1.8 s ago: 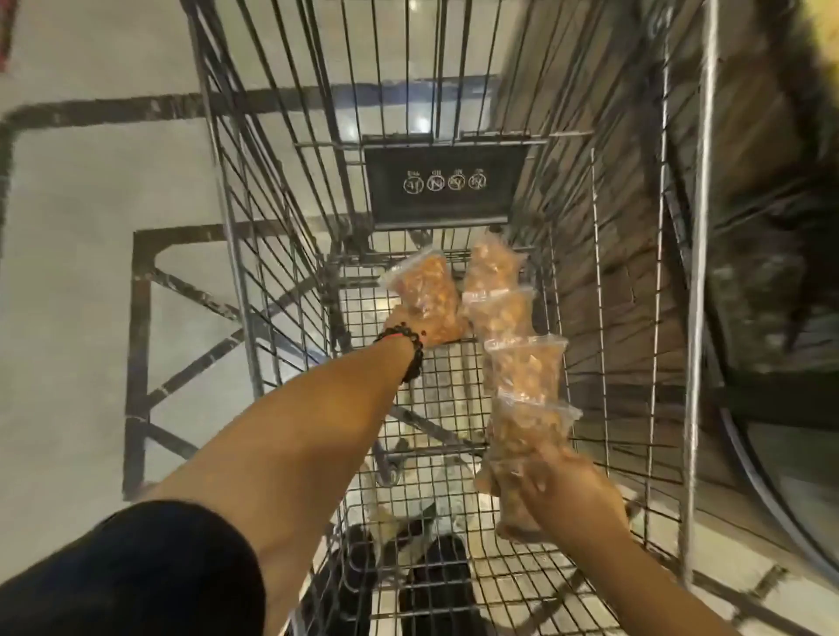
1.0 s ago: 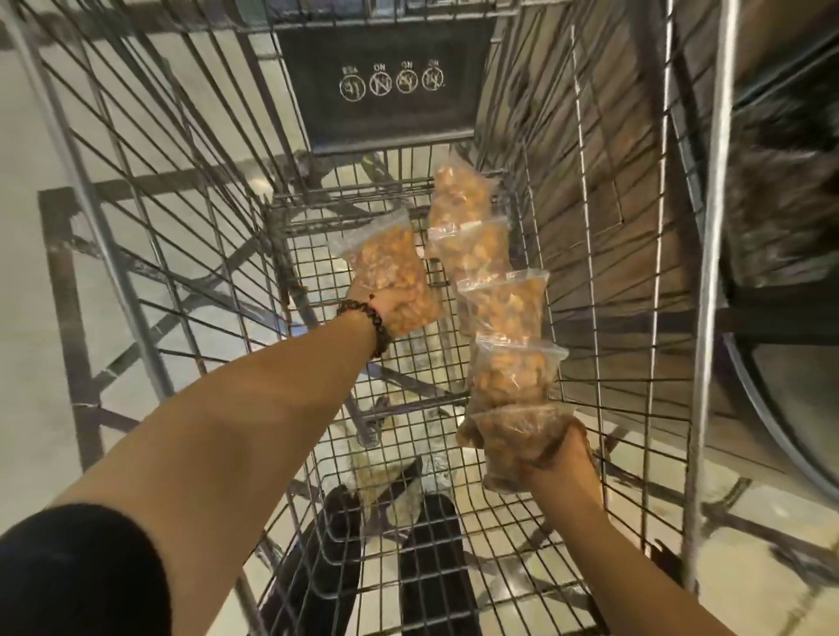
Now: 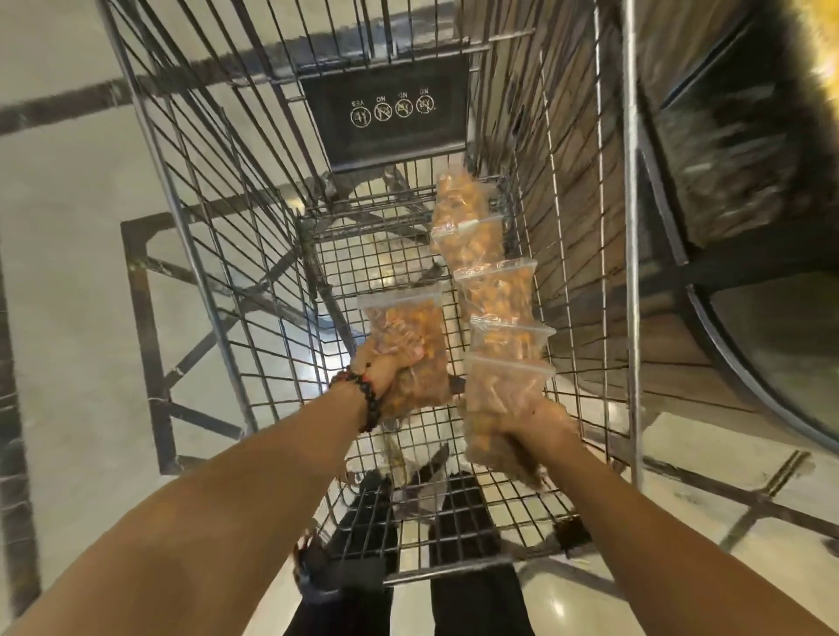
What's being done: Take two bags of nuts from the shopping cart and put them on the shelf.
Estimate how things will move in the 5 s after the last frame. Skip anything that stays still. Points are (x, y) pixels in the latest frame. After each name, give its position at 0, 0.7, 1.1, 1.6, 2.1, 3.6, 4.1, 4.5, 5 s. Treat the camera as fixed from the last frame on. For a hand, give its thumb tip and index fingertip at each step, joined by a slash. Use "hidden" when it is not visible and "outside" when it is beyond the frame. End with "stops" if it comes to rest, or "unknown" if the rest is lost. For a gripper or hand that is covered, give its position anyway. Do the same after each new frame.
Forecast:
clear bag of orange-brown almonds: (409, 351) outside hidden hidden hidden outside outside hidden hidden
clear bag of tan nuts: (503, 413) hidden hidden hidden hidden outside outside outside outside

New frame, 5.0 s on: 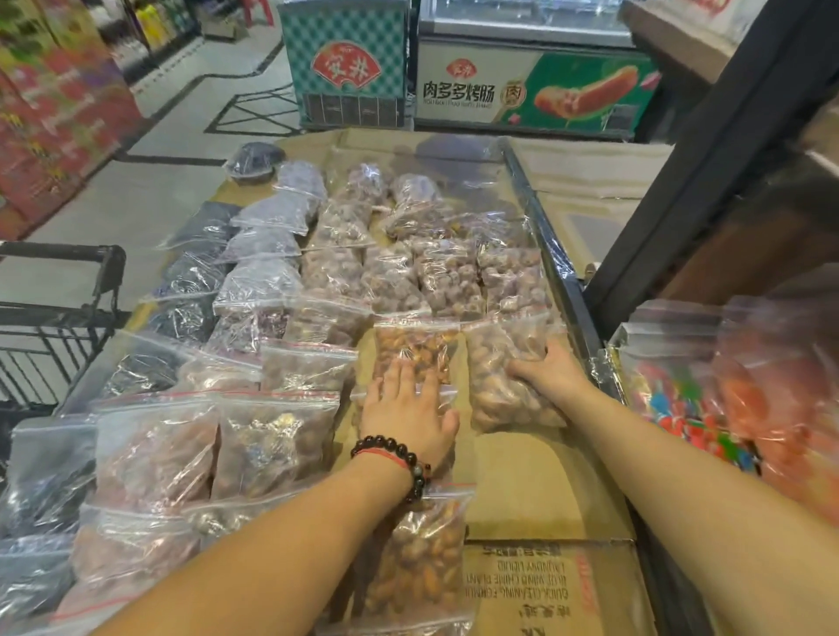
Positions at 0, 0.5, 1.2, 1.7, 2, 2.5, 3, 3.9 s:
left hand: (454, 404)/(430, 363) (452, 402)/(432, 362) outside unknown
right hand: (506, 366)/(519, 346) (513, 371)/(524, 344) outside/(58, 524) unknown

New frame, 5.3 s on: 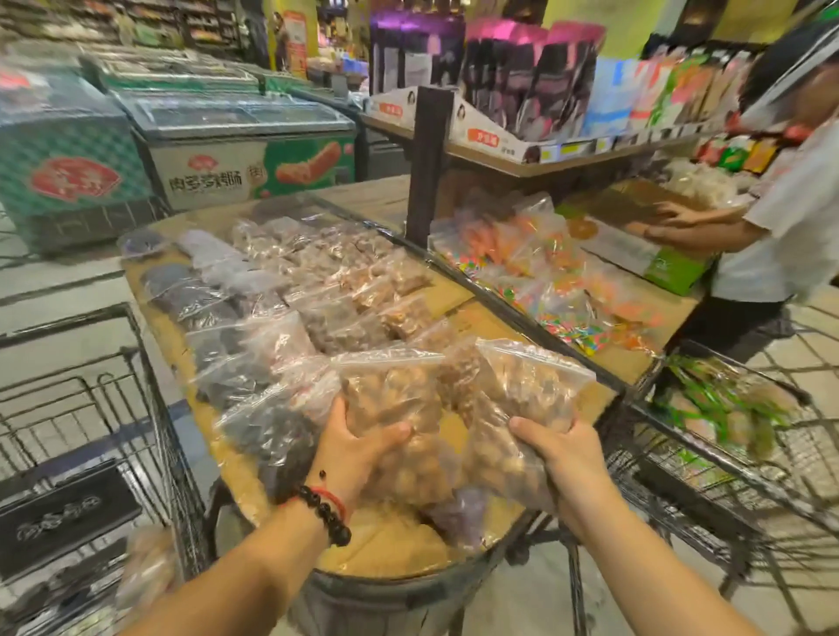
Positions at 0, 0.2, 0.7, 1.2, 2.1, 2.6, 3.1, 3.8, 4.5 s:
clear bag of tan nuts: (524, 420) (592, 416) (578, 362) (546, 338) (530, 305) (496, 300) (463, 299) (458, 296) (524, 267)
clear bag of tan nuts: (397, 426) (465, 406) (488, 377) (486, 379) (460, 284) (426, 280) (427, 267) stops
left hand: (415, 425)/(374, 386) (495, 400)/(432, 368) (512, 369)/(475, 361) (503, 374)/(473, 365) (476, 277)/(448, 275) (440, 263)/(407, 277) (420, 255)/(400, 258) (442, 291)/(417, 283) (490, 332)/(453, 335)
right hand: (503, 425)/(521, 409) (581, 417)/(595, 399) (572, 358)/(574, 345) (544, 334)/(540, 323) (531, 304)/(523, 296) (501, 297)/(486, 295) (461, 297)/(454, 296) (460, 284)/(459, 272) (495, 299)/(476, 285)

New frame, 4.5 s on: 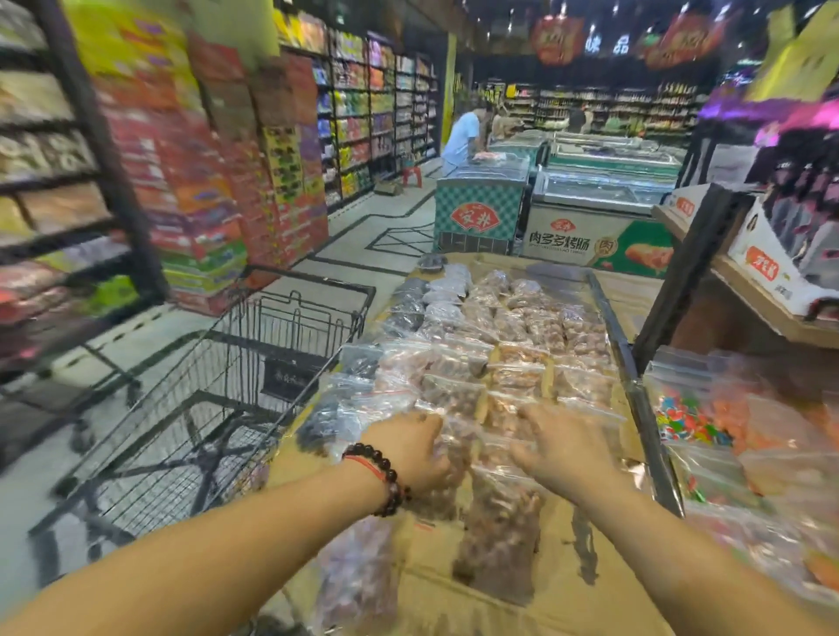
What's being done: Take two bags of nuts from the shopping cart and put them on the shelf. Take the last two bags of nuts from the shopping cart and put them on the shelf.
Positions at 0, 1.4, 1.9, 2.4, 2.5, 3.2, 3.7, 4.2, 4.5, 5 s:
clear bag of tan nuts: hidden (263, 449) (263, 449) (278, 466) (280, 468) (261, 471) (267, 422) (267, 366) (269, 400) (301, 598)
clear bag of tan nuts: hidden (293, 432) (293, 432) (298, 427) (301, 431) (265, 436) (220, 427) (223, 352) (229, 371) (295, 478)
left hand: (451, 453)/(434, 431) (147, 415)/(154, 410) (227, 413)/(231, 413) (294, 427)/(293, 433) (301, 432)/(300, 436) (262, 433)/(266, 434) (221, 418)/(224, 423) (203, 340)/(234, 350) (209, 370)/(233, 355) (261, 496)/(273, 456)
right hand: (508, 436)/(516, 410) (173, 416)/(191, 408) (225, 419)/(238, 424) (265, 450)/(274, 464) (258, 458)/(280, 459) (245, 462)/(251, 470) (250, 415)/(260, 415) (220, 357)/(257, 362) (236, 407)/(228, 400) (217, 587)/(307, 580)

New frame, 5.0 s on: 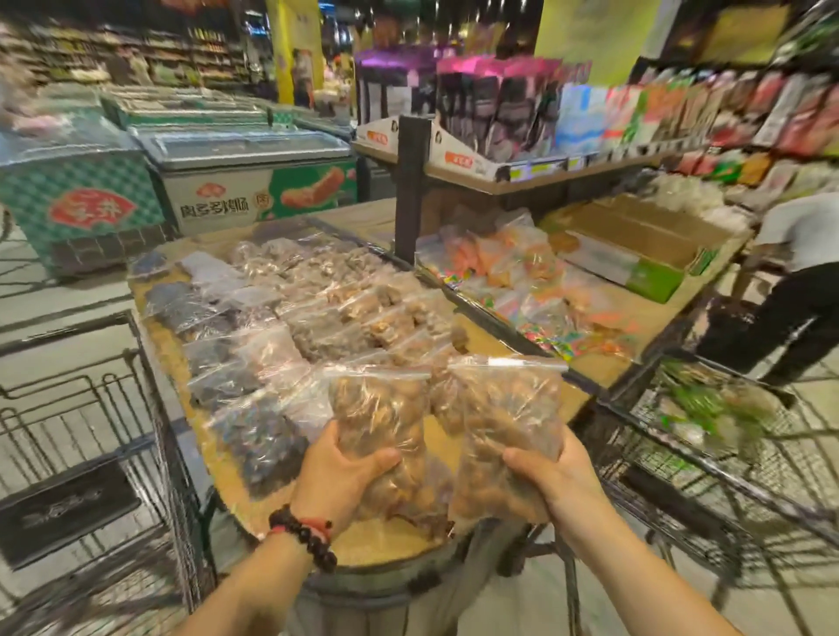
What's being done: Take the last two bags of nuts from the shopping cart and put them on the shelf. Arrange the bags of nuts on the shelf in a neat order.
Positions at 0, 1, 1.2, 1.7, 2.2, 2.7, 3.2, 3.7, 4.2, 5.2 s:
clear bag of tan nuts: (505, 439) (548, 348) (549, 344) (542, 356) (521, 366) (485, 364) (489, 372) (487, 370) stops
clear bag of tan nuts: (381, 439) (466, 348) (459, 340) (441, 353) (441, 353) (436, 347) (436, 347) (436, 347) (436, 347) (442, 341)
left hand: (393, 460)/(372, 428) (495, 328)/(468, 328) (493, 309)/(473, 319) (468, 337)/(449, 328) (480, 347)/(467, 354) (486, 348)/(468, 355) (480, 338)/(456, 351) (471, 340)/(447, 348) (451, 329)/(429, 338) (434, 298)/(404, 308)
right hand: (500, 459)/(511, 417) (557, 340)/(542, 335) (565, 341)/(542, 332) (557, 343)/(530, 342) (534, 355)/(513, 353) (491, 359)/(489, 349) (491, 339)/(486, 337) (477, 331)/(472, 333) (462, 322)/(461, 324) (443, 302)/(443, 303)

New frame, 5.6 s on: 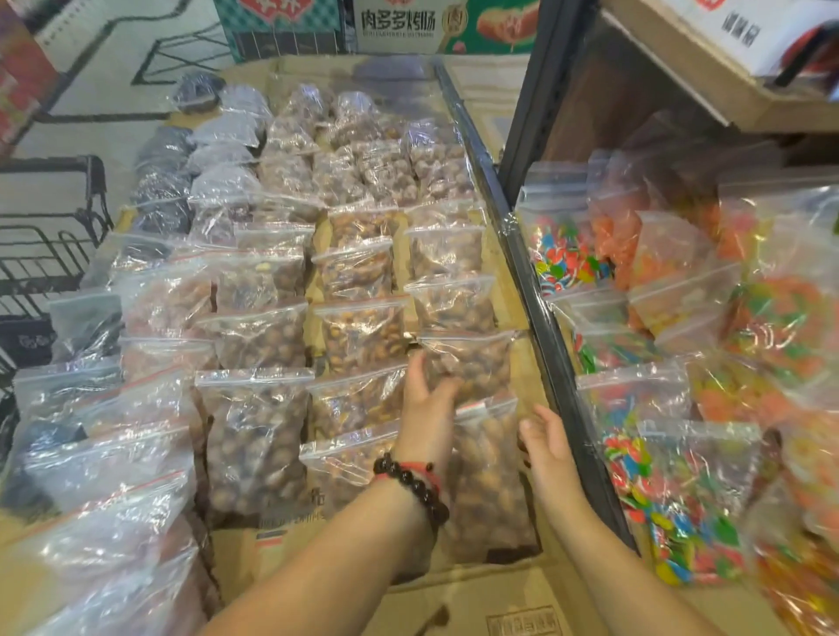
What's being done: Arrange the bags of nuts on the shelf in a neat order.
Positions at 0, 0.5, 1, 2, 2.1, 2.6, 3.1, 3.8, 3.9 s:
clear bag of orange-brown almonds: (351, 479) (351, 479) (373, 509) (371, 495) (374, 492) (373, 476) (369, 467) (379, 487) (379, 487)
clear bag of tan nuts: (485, 479) (479, 456) (489, 465) stops
clear bag of round brown nuts: (257, 443) (257, 443) (257, 443) (257, 443) (257, 443) (257, 443) (257, 443) (271, 439) (273, 428)
left hand: (462, 375)/(426, 343) (474, 476)/(454, 439) (351, 469)/(318, 463) (358, 414)/(358, 402) (361, 410)/(360, 400) (340, 386)/(330, 384) (350, 483)/(327, 452) (246, 437)/(229, 412) (249, 427)/(233, 413)
right hand: (525, 418)/(532, 401) (509, 459)/(511, 442) (374, 471)/(411, 441) (365, 408)/(414, 383) (370, 415)/(414, 388) (358, 398)/(408, 368) (354, 491)/(393, 443) (293, 487)/(293, 451) (265, 450)/(299, 412)

